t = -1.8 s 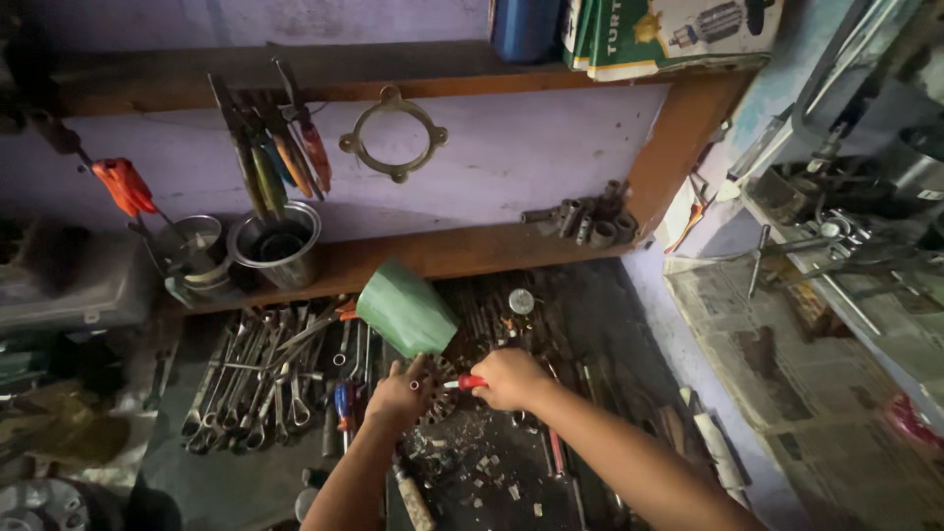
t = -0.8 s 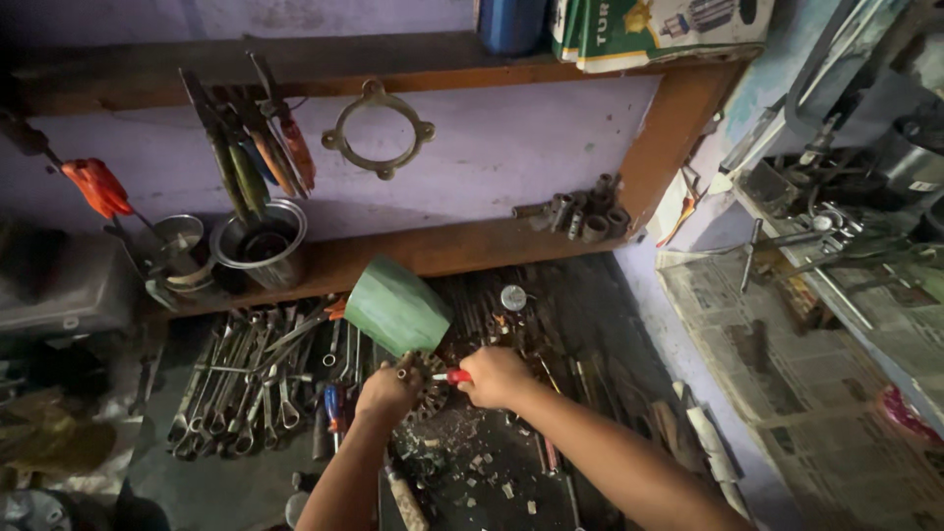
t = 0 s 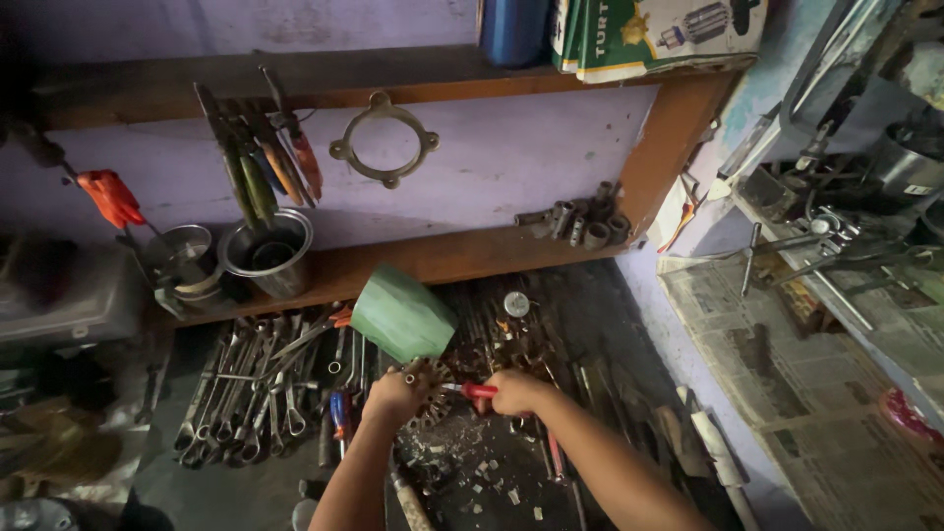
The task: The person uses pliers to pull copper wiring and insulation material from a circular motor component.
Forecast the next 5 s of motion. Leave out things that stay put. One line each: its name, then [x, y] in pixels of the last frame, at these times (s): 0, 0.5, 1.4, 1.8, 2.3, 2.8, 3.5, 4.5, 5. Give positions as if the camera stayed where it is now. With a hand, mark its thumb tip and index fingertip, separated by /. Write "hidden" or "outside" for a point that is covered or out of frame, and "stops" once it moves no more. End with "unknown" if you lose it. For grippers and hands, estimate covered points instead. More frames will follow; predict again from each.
red-handled pliers: [474, 389] [471, 394] [477, 397] [474, 395] [477, 387] [484, 382] [492, 393] [475, 399] [474, 398]
left hand: [426, 376]/[418, 357] [428, 391]/[436, 372] [425, 381]/[419, 354] [423, 386]/[415, 359] [426, 382]/[417, 356] [426, 382]/[423, 372] [426, 383]/[419, 369] [442, 378]/[431, 376] [440, 375]/[431, 374]
right hand: [500, 404]/[482, 409] [496, 416]/[490, 413] [501, 413]/[499, 394] [501, 404]/[498, 385] [506, 390]/[502, 370] [511, 397]/[502, 368] [518, 415]/[503, 415] [479, 410]/[488, 401] [476, 409]/[488, 407]

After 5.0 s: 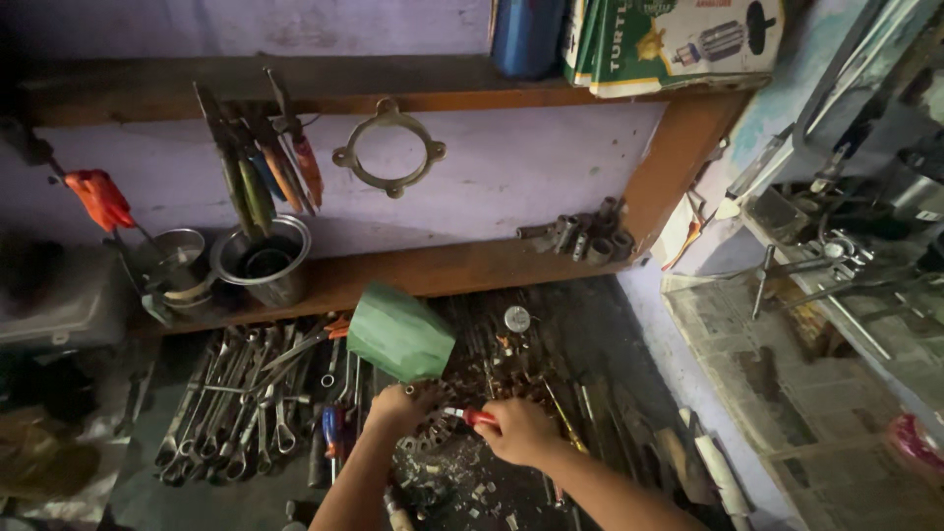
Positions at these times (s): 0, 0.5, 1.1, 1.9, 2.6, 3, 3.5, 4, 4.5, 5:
round slotted motor stator: [426, 414] [426, 416] [428, 423] [438, 423] [432, 426] [430, 411] [436, 424] [439, 427] stops
left hand: [440, 392]/[431, 390] [437, 394]/[426, 382] [432, 401]/[434, 389] [435, 404]/[434, 403] [443, 404]/[432, 400] [427, 379]/[427, 379] [430, 402]/[427, 398] [433, 395]/[430, 394] [437, 400]/[434, 400] [450, 410]/[436, 407]
right hand: [477, 429]/[489, 427] [476, 436]/[493, 430] [501, 443]/[493, 431] [501, 440]/[489, 421] [501, 450]/[492, 444] [512, 425]/[498, 430] [503, 435]/[499, 438] [496, 432]/[502, 425] [492, 451]/[521, 419] [493, 455]/[526, 429]

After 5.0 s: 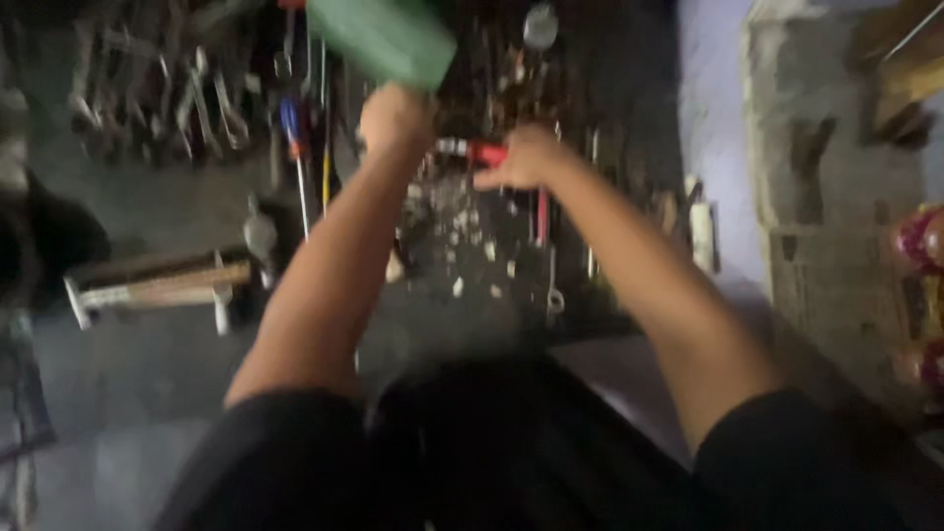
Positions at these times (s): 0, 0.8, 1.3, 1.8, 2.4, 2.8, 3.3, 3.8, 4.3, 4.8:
left hand: [432, 128]/[415, 123] [420, 118]/[417, 121] stops
right hand: [478, 187]/[519, 166] [493, 183]/[511, 163] [500, 171]/[508, 158] [483, 185]/[509, 157] [501, 172]/[503, 139] [503, 170]/[495, 172] [504, 170]/[483, 166] [512, 171]/[483, 165] [489, 161]/[489, 155] [472, 181]/[510, 156]

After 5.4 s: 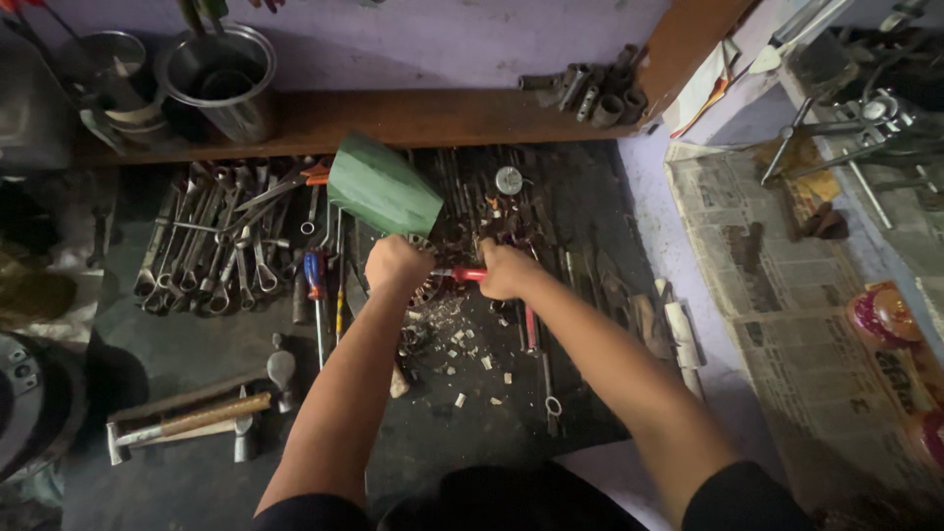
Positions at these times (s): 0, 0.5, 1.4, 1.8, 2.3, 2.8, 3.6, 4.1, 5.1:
right hand: [488, 278]/[491, 258] [484, 292]/[485, 290] [483, 292]/[480, 297] [472, 299]/[496, 276] [462, 305]/[496, 281] [466, 316]/[491, 305] [465, 317]/[498, 302] [482, 300]/[494, 274] [492, 295]/[483, 298]

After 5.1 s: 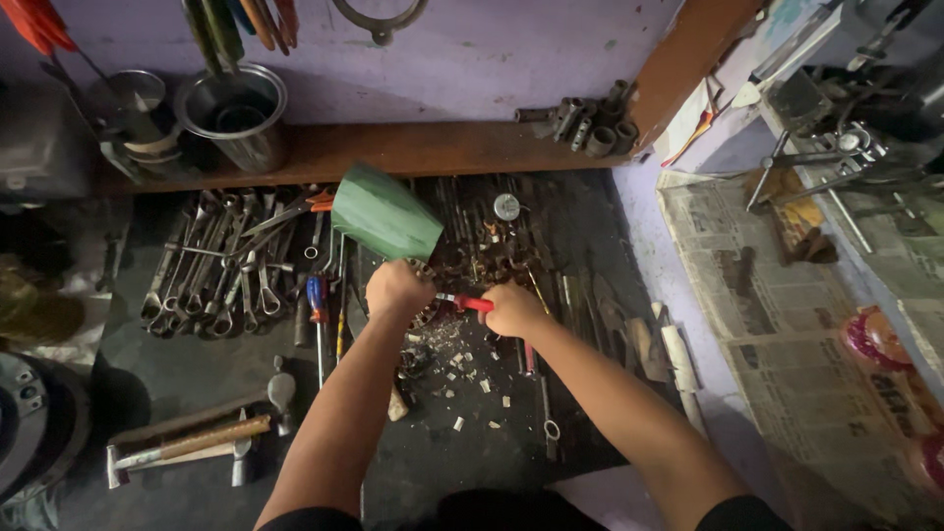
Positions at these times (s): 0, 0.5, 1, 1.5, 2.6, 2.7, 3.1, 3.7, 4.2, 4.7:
red-handled pliers: [469, 302] [461, 301] [464, 300] [465, 307] [471, 297] [471, 298] [447, 285] [462, 304] stops
right hand: [491, 316]/[482, 319] [480, 316]/[473, 318] [469, 315]/[490, 284] [456, 338]/[481, 316] [476, 306]/[478, 285] [475, 303]/[475, 287] [449, 299]/[463, 296] [460, 317]/[470, 300] [461, 323]/[475, 290] [463, 314]/[475, 291]

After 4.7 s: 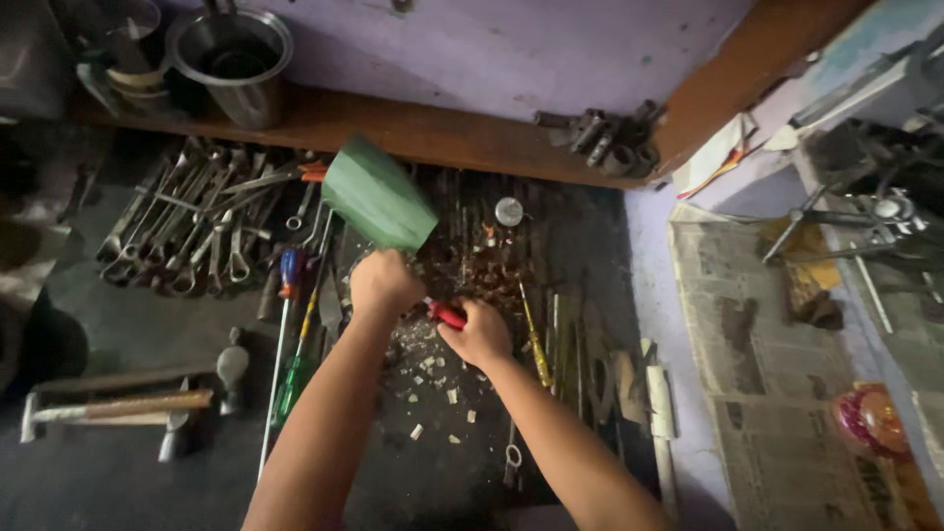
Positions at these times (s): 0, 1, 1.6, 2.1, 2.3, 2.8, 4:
left hand: [410, 281]/[398, 278] [405, 285]/[399, 283] [406, 287]/[398, 286] [404, 283]/[396, 275] [403, 287]/[396, 278] [403, 282]/[399, 281] [392, 298]/[407, 280]
right hand: [441, 324]/[458, 301] [448, 325]/[455, 306] [445, 329]/[455, 304] [447, 329]/[463, 316] [451, 341]/[470, 333] [440, 336]/[468, 331] [452, 342]/[466, 324]

